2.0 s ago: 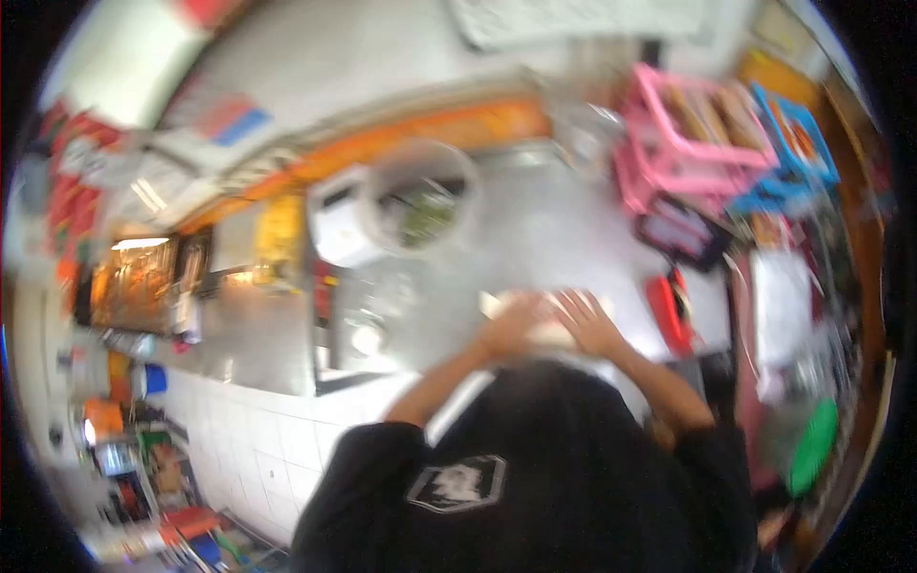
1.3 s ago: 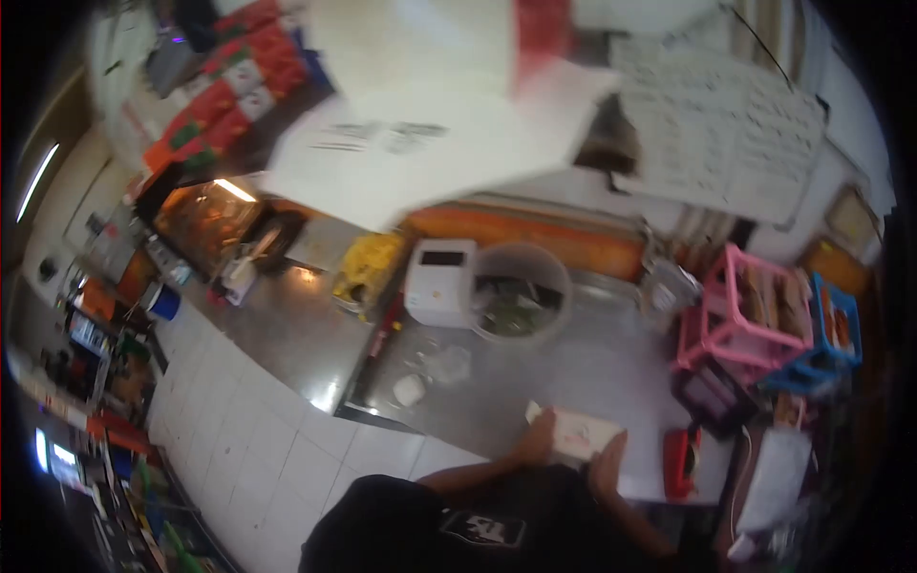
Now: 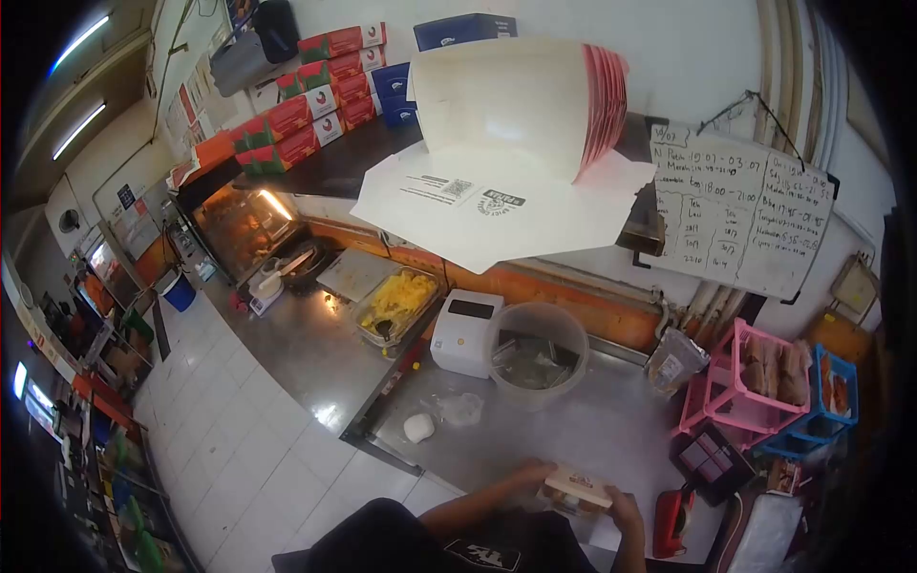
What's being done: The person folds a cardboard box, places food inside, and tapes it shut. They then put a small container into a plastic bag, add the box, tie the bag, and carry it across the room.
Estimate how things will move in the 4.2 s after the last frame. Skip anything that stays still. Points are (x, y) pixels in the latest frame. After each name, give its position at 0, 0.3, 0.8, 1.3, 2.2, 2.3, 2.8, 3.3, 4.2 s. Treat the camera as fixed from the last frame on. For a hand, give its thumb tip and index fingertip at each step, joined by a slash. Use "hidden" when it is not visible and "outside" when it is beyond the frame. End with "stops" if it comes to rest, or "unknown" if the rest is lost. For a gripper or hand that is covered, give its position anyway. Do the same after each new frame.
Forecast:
left hand: (554, 466)/(546, 473) (555, 470)/(546, 475) (555, 480)/(549, 460) (560, 494)/(564, 465) (557, 498)/(567, 467) (555, 500)/(568, 468) (553, 507)/(572, 477) stops
right hand: (609, 488)/(604, 493) (603, 494)/(605, 498) (589, 501)/(610, 485) (588, 502)/(607, 479) (587, 501)/(606, 480) (587, 501)/(605, 480) (572, 518)/(587, 487) stops

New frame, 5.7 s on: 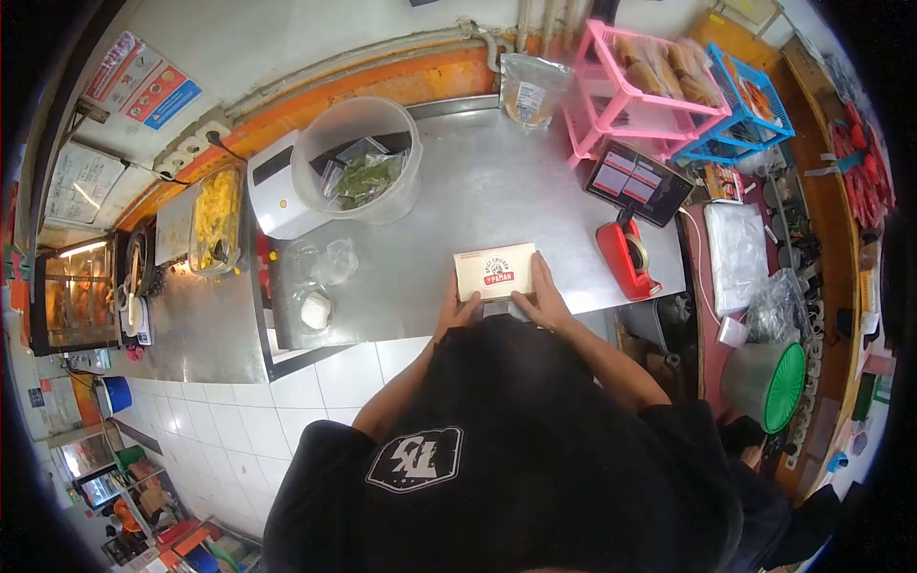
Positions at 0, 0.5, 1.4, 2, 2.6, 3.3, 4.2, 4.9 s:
left hand: (474, 291)/(461, 267) (458, 261)/(449, 253) (448, 281)/(448, 267) (440, 277)/(444, 264) (463, 274)/(454, 269) (457, 259)/(459, 276) (460, 270)/(454, 274) (465, 277)/(450, 265)
right hand: (518, 292)/(538, 253) (530, 262)/(536, 248) (521, 273)/(509, 247) (534, 261)/(522, 246) (523, 263)/(533, 256) (536, 252)/(533, 258) (533, 259)/(539, 264) (531, 268)/(536, 259)

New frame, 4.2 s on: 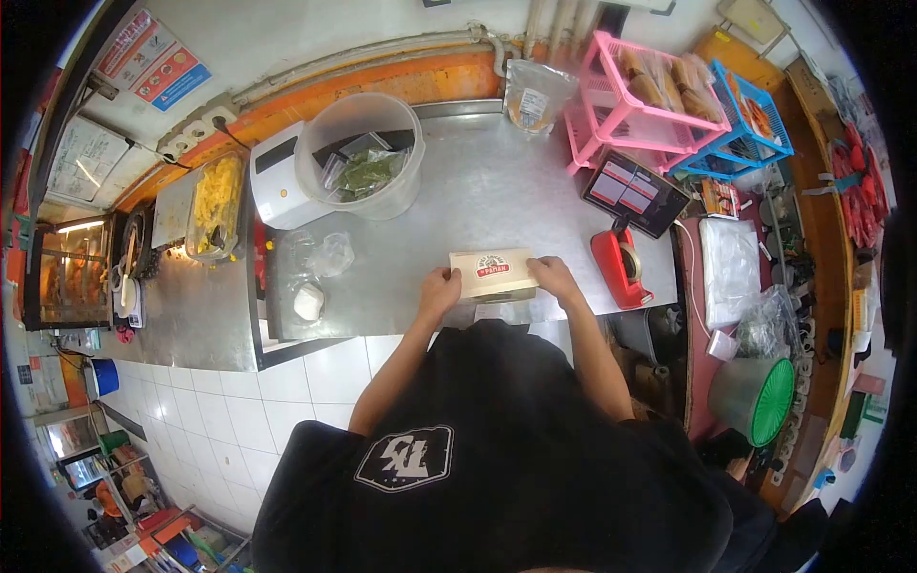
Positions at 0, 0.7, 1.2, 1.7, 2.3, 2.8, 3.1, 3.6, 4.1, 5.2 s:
cream cardboard food box with red logo: (493, 274) (492, 276) (490, 277) (490, 273) (502, 255) stops
left hand: (456, 269)/(450, 273) (461, 276)/(447, 264) (483, 294)/(479, 257) (477, 300)/(487, 270) (496, 284)/(507, 274) (497, 282)/(507, 272) (500, 282)/(509, 273) (499, 284)/(501, 275) stops
right hand: (529, 263)/(534, 268) (526, 271)/(531, 263) (507, 295)/(505, 260) (519, 300)/(506, 275) (654, 280)/(661, 285) (652, 300)/(643, 307) (645, 317)/(645, 320) (503, 278)/(500, 284) (508, 295)/(503, 295) (652, 300)/(664, 292)

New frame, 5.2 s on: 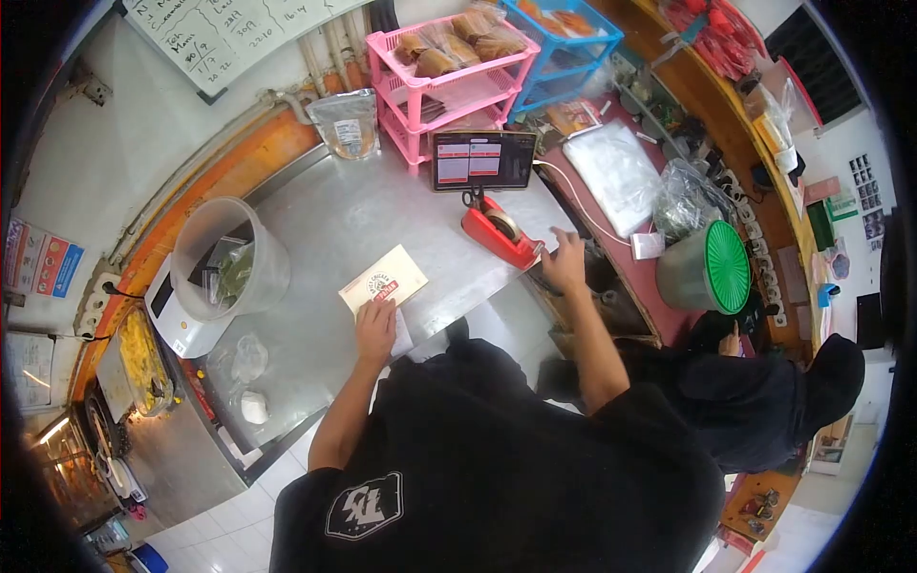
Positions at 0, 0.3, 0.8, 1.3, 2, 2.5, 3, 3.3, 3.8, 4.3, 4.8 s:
small clear plastic container of rice: (254, 407) (254, 407) (254, 407) (254, 407) (254, 407) (254, 407) (254, 407) (254, 407) (248, 405) (274, 403) (336, 365)
left hand: (393, 312)/(393, 304) (394, 312)/(394, 301) (395, 310)/(394, 301) (389, 316)/(387, 310) (391, 320)/(392, 305) (405, 305)/(400, 300) (283, 417)/(261, 423) (229, 407)/(220, 409) (223, 410)/(230, 406) (251, 410)/(257, 408) (313, 354)/(311, 349)
right hand: (543, 246)/(551, 232) (536, 245)/(537, 245) (550, 260)/(549, 263) (481, 297)/(479, 295) (400, 306)/(403, 312) (423, 310)/(429, 306) (397, 340)/(413, 314) (397, 336)/(427, 319) (299, 380)/(309, 363) (283, 317)/(289, 314) (328, 338)/(321, 319)

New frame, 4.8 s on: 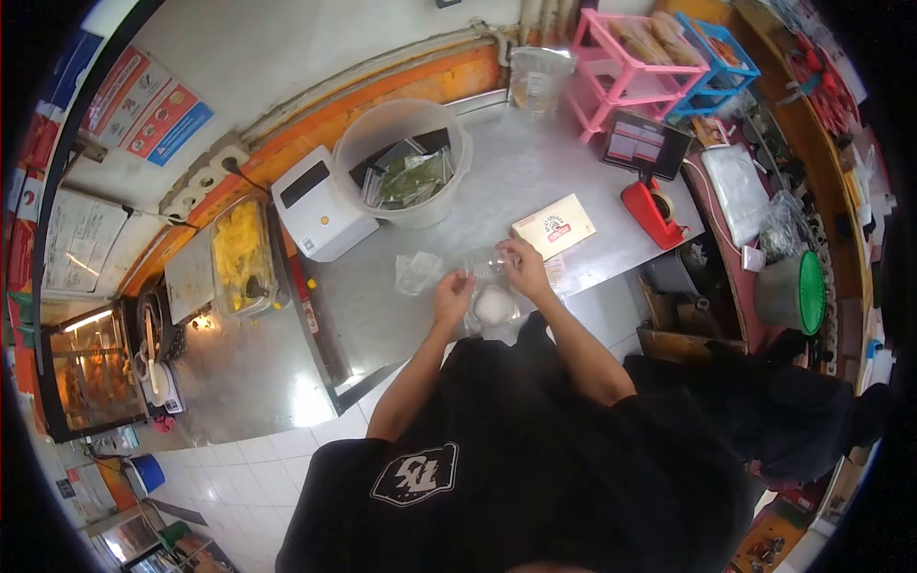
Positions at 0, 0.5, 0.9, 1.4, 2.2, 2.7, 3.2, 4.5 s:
small clear plastic container of rice: (491, 297) (486, 288) (491, 288) (488, 289) (487, 280) (495, 278) (492, 281) (530, 259)
white printed order slip: (556, 269) (556, 269) (556, 269) (556, 269) (555, 274) (551, 292) (494, 286) (520, 271)
left hand: (472, 280)/(469, 275) (460, 293)/(453, 289) (469, 304)/(468, 303) (470, 311)/(465, 308) (457, 297)/(455, 301) (495, 280)/(487, 285) (492, 273)/(475, 277) (537, 264)/(519, 244)
right hand: (502, 264)/(501, 243) (508, 315)/(499, 294) (512, 299)/(526, 285) (507, 307)/(508, 308) (557, 286)/(576, 281) (552, 287)/(554, 279) (502, 301)/(511, 298) (546, 278)/(564, 265)

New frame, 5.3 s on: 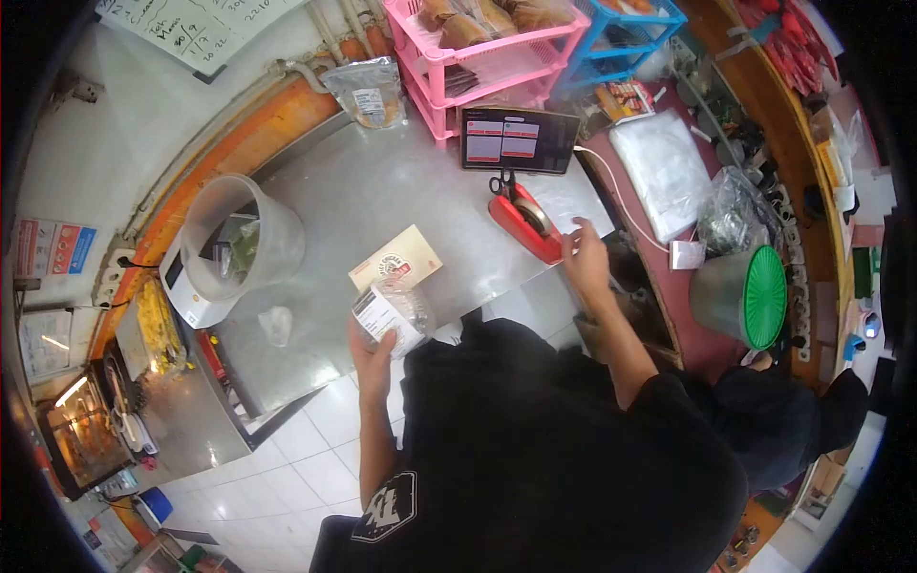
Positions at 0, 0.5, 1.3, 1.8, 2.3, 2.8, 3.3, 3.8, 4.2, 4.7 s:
small clear plastic container of rice: (393, 314) (416, 300) (436, 291) (431, 298) (430, 298) (440, 314) (431, 321) (421, 323) stops
white printed order slip: (384, 321) (406, 308) (443, 291) (456, 290) (459, 295) (460, 309) (459, 318) (439, 318) stops
left hand: (394, 331)/(365, 302) (418, 321)/(390, 288) (453, 321)/(417, 265) (452, 328)/(410, 267) (445, 330)/(404, 271) (459, 349)/(419, 287) (448, 349)/(410, 295) (437, 354)/(398, 298) (427, 360)/(394, 302) (430, 354)/(399, 293)
right hand: (565, 237)/(575, 219) (580, 249)/(584, 231) (477, 310)/(484, 274) (454, 310)/(483, 260) (478, 317)/(486, 275) (472, 328)/(484, 282) (468, 341)/(495, 282) (503, 293)/(514, 259) (452, 332)/(453, 278) (498, 278)/(499, 246)

